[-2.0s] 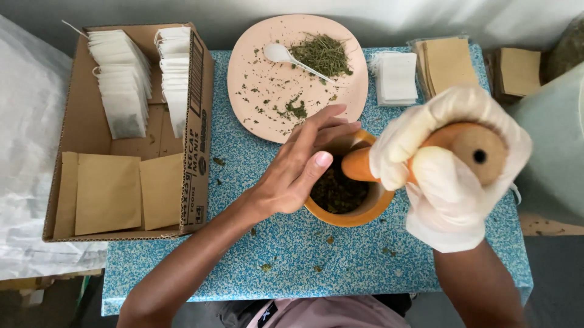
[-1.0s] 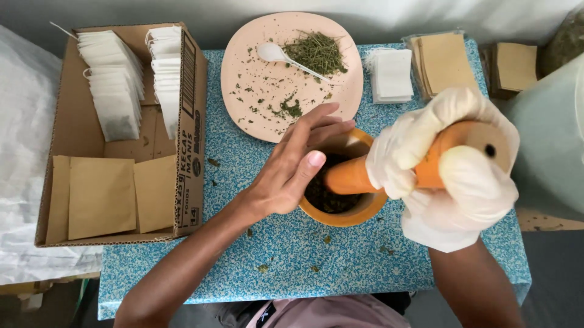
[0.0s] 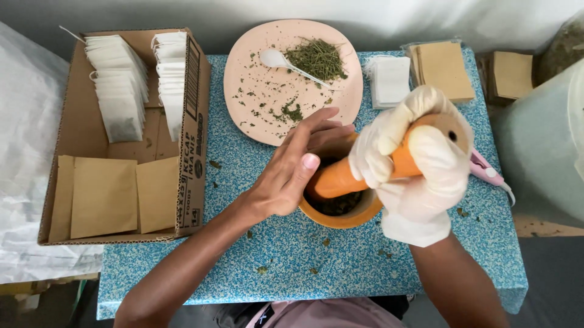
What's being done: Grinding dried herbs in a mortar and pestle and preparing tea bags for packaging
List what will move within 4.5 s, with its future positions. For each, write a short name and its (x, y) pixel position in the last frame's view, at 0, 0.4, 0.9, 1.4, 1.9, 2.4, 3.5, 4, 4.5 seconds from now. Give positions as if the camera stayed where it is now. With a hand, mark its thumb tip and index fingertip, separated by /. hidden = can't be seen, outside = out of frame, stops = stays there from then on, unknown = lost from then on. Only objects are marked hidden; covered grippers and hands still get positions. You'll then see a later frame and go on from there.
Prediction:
orange wooden pestle: (388, 161) (394, 155) (393, 145) (389, 136) (383, 145) (365, 150) (388, 162) (380, 152) (384, 141)
right hand: (400, 139)/(387, 128) (395, 129)/(398, 129) (397, 108)/(398, 112) (388, 98)/(385, 109) (383, 111)/(379, 116) (390, 115)/(377, 121) (399, 154)/(391, 145) (402, 122)/(378, 132) (410, 77)/(388, 111)

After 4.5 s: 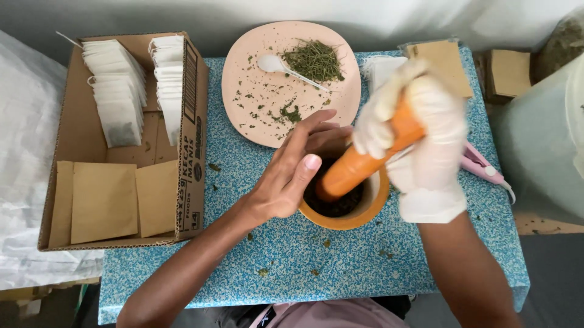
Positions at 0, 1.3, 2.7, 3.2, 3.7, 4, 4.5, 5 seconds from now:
orange wooden pestle: (383, 142) (416, 167) (412, 150) (384, 151) (370, 170) (365, 139) (379, 159) (344, 140)
right hand: (407, 79)/(387, 112) (412, 149)/(417, 142) (411, 123)/(405, 140) (377, 128)/(374, 133) (339, 158)/(345, 174) (345, 102)/(342, 126) (384, 135)/(369, 156) (332, 109)/(334, 125)

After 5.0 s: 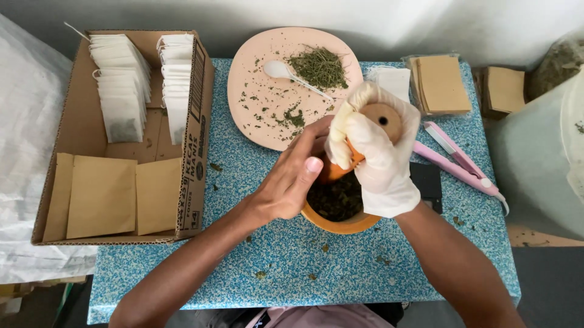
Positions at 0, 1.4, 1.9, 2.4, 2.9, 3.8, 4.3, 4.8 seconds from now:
orange wooden pestle: (358, 146) (390, 157) (373, 167) (374, 145) (400, 174) (417, 161) (405, 167) (389, 142)
left hand: (315, 162)/(338, 119) (321, 162)/(337, 118) (321, 161)/(338, 118) (320, 162)/(339, 119) (316, 164)/(339, 119) (360, 242)/(342, 141) (336, 238)/(335, 137) (343, 236)/(333, 138)
right hand: (349, 115)/(347, 130) (374, 137)/(376, 151) (376, 136)/(360, 150) (359, 117)/(367, 133) (392, 156)/(390, 157) (410, 138)/(396, 148) (388, 132)/(388, 140) (408, 93)/(385, 121)

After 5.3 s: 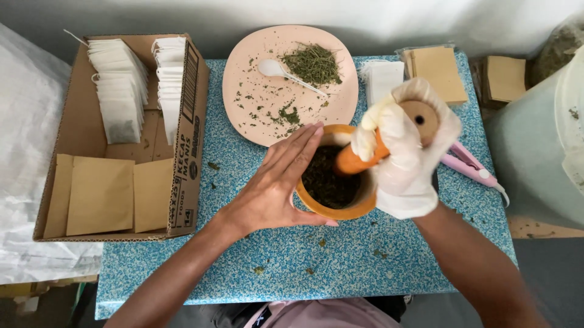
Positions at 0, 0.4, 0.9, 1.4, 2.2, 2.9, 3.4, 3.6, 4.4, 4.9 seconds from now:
orange wooden pestle: (385, 138) (365, 143) (375, 127) (375, 153) (371, 149) (369, 164) (360, 141) (366, 164) (360, 147) (371, 132)
right hand: (382, 106)/(384, 112) (383, 90)/(362, 122) (383, 83)/(367, 103) (357, 126)/(359, 139) (369, 112)/(364, 104) (343, 134)/(351, 164) (351, 115)/(351, 124) (352, 145)/(351, 145) (384, 89)/(363, 117) (391, 93)/(377, 101)

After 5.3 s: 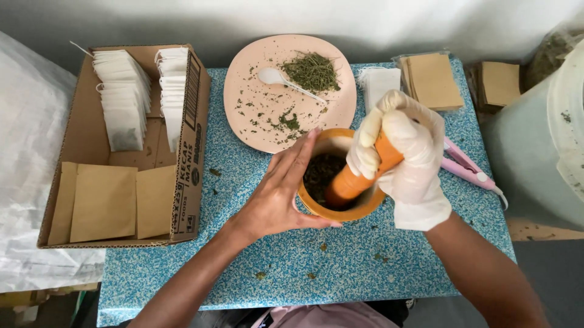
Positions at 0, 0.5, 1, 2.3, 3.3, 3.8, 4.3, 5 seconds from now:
orange wooden pestle: (376, 159) (364, 132) (381, 139) (389, 157) (369, 146) (398, 165) (375, 158) (363, 161)
right hand: (386, 116)/(375, 134) (393, 73)/(367, 102) (381, 102)/(378, 104) (384, 136)/(369, 144) (362, 118)/(358, 131) (411, 146)/(388, 148) (393, 140)/(383, 138) (366, 151)/(355, 153)

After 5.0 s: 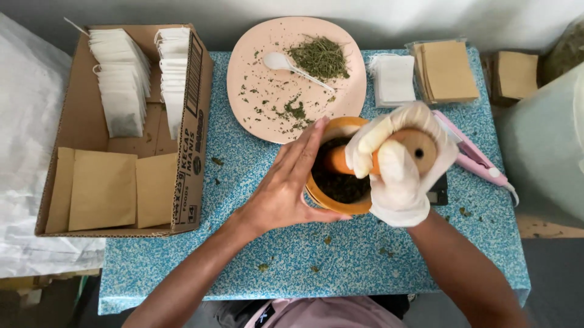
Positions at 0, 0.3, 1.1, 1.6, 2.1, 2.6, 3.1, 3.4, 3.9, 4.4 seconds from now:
orange wooden pestle: (381, 156) (411, 188) (411, 161) (385, 155) (377, 124) (395, 149) (369, 146) (403, 157) (370, 133) (395, 136)
right hand: (388, 145)/(371, 147) (410, 189)/(400, 174) (406, 139)/(395, 143) (392, 118)/(373, 143) (411, 63)/(383, 93) (383, 115)/(383, 124) (376, 107)/(372, 113) (389, 132)/(387, 135) (379, 88)/(377, 92) (400, 105)/(387, 109)

